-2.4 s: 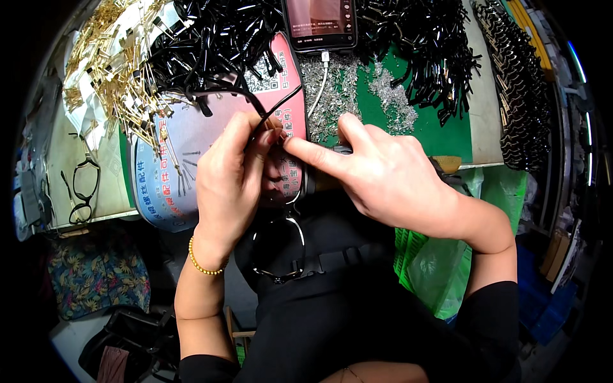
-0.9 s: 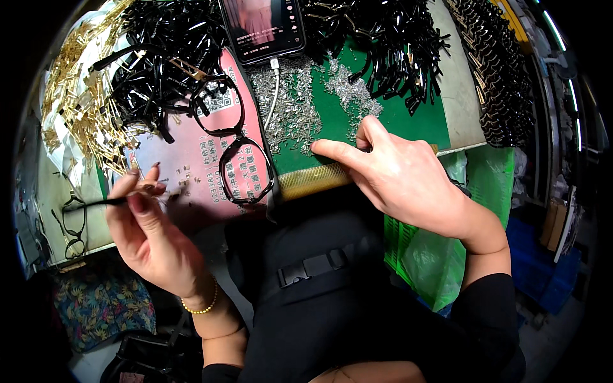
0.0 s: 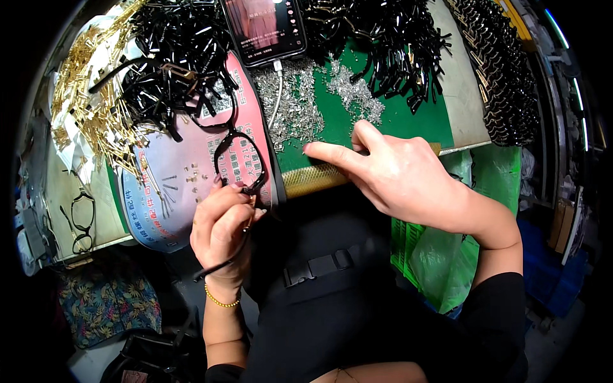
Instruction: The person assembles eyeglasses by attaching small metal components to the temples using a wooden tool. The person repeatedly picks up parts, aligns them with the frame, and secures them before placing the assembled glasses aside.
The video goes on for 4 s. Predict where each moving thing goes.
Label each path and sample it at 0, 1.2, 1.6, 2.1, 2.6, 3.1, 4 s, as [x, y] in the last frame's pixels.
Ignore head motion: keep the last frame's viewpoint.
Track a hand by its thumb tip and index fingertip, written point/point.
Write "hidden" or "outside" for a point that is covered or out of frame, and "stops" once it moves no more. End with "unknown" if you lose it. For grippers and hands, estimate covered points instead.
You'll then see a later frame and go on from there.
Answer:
black electric screwdriver: hidden [391, 167] [388, 173] [372, 175] [370, 171] [379, 153] [350, 176]
black eyeglass frame: [231, 129] [233, 130] [236, 130] [238, 129] [237, 130] [238, 132] [73, 233]
black and gold temple arm: [228, 259] [216, 252] [215, 252] [229, 261] [236, 265] [230, 251] hidden
left hand: [261, 207]/[247, 208] [255, 208]/[238, 208] [260, 210]/[241, 207] [259, 212]/[248, 207] [259, 210]/[248, 206] [254, 206]/[244, 204] [75, 197]/[69, 196]
right hand: [366, 169]/[321, 148] [359, 174]/[311, 154] [327, 196]/[277, 177] [326, 193]/[271, 184] [325, 194]/[267, 186] [303, 189]/[275, 175] [325, 171]/[316, 175]

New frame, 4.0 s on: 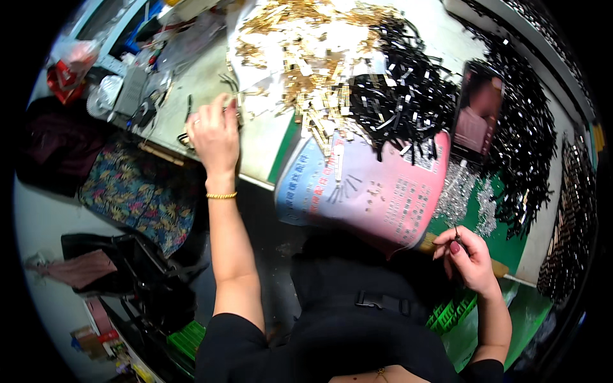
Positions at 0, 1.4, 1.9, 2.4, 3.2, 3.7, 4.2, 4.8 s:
black electric screwdriver: [458, 257] [526, 191] [489, 279] [447, 313] [463, 301] hidden hidden [475, 285]
black eyeglass frame: [206, 129] [220, 126] stops
black and gold temple arm: hidden hidden [447, 262] hidden hidden [458, 217] [439, 209] [451, 209]
left hand: [236, 107]/[227, 101] [351, 151]/[358, 142] [436, 264]/[458, 250] [407, 288]/[431, 287] [418, 284]/[433, 281] [446, 244]/[450, 240] [431, 238]/[435, 232] [431, 236]/[439, 225]
right hand: [448, 244]/[438, 243] [522, 193]/[525, 200] [470, 272]/[480, 270] [439, 310]/[451, 304] [451, 304]/[464, 296] [478, 261]/[477, 240] [476, 259]/[473, 234] [463, 255]/[452, 232]

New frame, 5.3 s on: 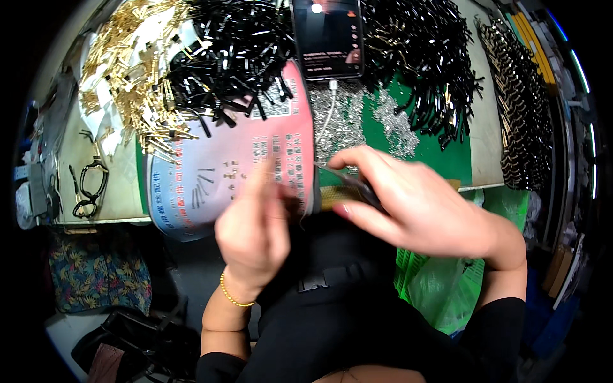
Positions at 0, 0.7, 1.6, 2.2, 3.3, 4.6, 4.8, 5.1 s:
black electric screwdriver: [369, 193] [280, 109] [434, 185] [426, 189] hidden [416, 226] [410, 224] [439, 34]
black and gold temple arm: hidden hidden [336, 263] hidden [282, 197] hidden hidden [204, 184]
black and gold temple arm: hidden [152, 132] [372, 209] [309, 156] [316, 141] [341, 144] [339, 148] [216, 125]
left hand: [281, 189]/[280, 162] [154, 134]/[148, 129] [368, 217]/[369, 209] [322, 203]/[326, 192] [319, 185]/[325, 172] [326, 187]/[328, 166] [323, 185]/[328, 165] [257, 166]/[249, 144]
right hand: [347, 198]/[346, 164] [276, 118]/[299, 106] [404, 181]/[413, 175] [414, 194]/[416, 172] [413, 183]/[397, 157] [377, 201]/[356, 172] [373, 207]/[362, 175] [425, 54]/[437, 46]

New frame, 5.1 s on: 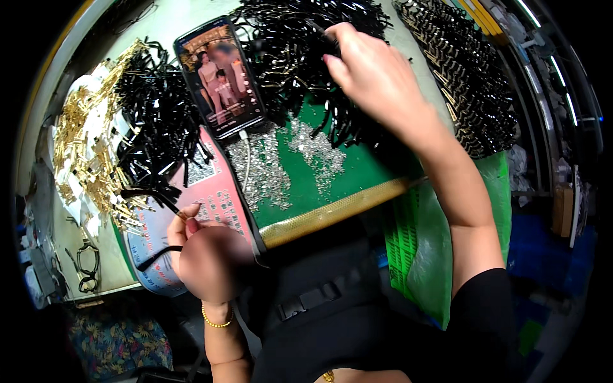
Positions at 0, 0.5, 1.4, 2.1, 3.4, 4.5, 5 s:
black electric screwdriver: [333, 40] [298, 225] [314, 134] [329, 142] hidden hidden hidden
black eyeglass frame: hidden [251, 247] [231, 225] [233, 225] [231, 236] [234, 231] [239, 253]
black and gold temple arm: [168, 250] [137, 250] hidden [180, 252] [190, 278] [125, 237] [165, 202]
black and gold temple arm: [163, 200] [168, 192] [178, 178] [176, 179] [177, 203] [128, 201] [173, 178]
left hand: [204, 225]/[194, 207] [178, 238]/[175, 215] [192, 209]/[201, 195] [191, 208]/[201, 191] [201, 220]/[211, 203] [161, 204]/[164, 188] [206, 200]/[208, 186]
right hand: [324, 68]/[336, 53] [247, 227]/[244, 211] [294, 129]/[294, 121] [312, 136]/[318, 131] [311, 203]/[293, 172] [339, 210]/[312, 190] [342, 210]/[303, 181]

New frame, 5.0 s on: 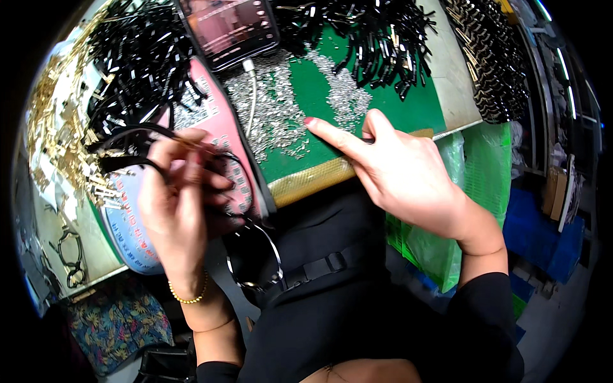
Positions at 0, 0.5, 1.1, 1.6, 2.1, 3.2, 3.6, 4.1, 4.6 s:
black electric screwdriver: hidden [370, 174] [364, 172] [363, 173] [343, 164] hidden hidden [412, 166] hidden
black eyeglass frame: [244, 218] [255, 242] [261, 249] [260, 247] [261, 249] [221, 148] [221, 148] [210, 146] [207, 147]
black and gold temple arm: [144, 162] [173, 179] [193, 170] [194, 169] [193, 154] [86, 193] [115, 235] [160, 259] [204, 277]
black and gold temple arm: [153, 128] [175, 153] [204, 161] [183, 162] [195, 143] [115, 98] [115, 98] [112, 104] [125, 83]
left hand: [197, 153]/[199, 135] [215, 176]/[220, 161] [221, 184]/[225, 173] [224, 180]/[224, 169] [215, 175]/[221, 169] [108, 161]/[109, 134] [135, 232]/[133, 202] [272, 213]/[265, 211] [242, 226]/[227, 228]
right hand: [365, 161]/[321, 124] [323, 190]/[263, 181] [316, 187]/[259, 175] [315, 186]/[255, 177] [300, 182]/[262, 172] [345, 168]/[307, 150] [344, 168]/[303, 150] [351, 171]/[289, 152] [318, 204]/[257, 198]

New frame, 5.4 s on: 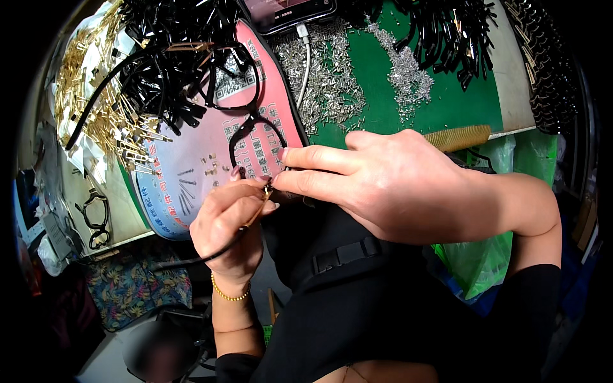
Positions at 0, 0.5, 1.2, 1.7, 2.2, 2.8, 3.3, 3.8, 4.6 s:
black electric screwdriver: hidden hidden hidden hidden [419, 156] [387, 170] [409, 172] [404, 175] [477, 4]
black eyeglass frame: [253, 114] [249, 106] [250, 105] [249, 106] [252, 107] [105, 309] [82, 224] [86, 229] [73, 224]
black and gold temple arm: [230, 244] [251, 259] [251, 245] [247, 257] [254, 257] [84, 276] hidden hidden hidden
black and gold temple arm: [144, 54] [133, 52] [132, 67] [133, 54] [139, 48] hidden hidden hidden hidden
left hand: [266, 195]/[256, 196] [269, 197]/[260, 196] [262, 195]/[259, 195] [269, 194]/[262, 193] [277, 197]/[266, 192] [141, 258]/[101, 247] [89, 170]/[80, 170] [93, 159]/[89, 153] [121, 163]/[137, 153]
right hand: [351, 188]/[296, 179] [347, 188]/[297, 174] [351, 187]/[298, 172] [348, 187]/[303, 176] [338, 181]/[302, 166] [365, 169]/[347, 152] [381, 154]/[363, 155] [370, 188]/[353, 178] outside/[462, 8]

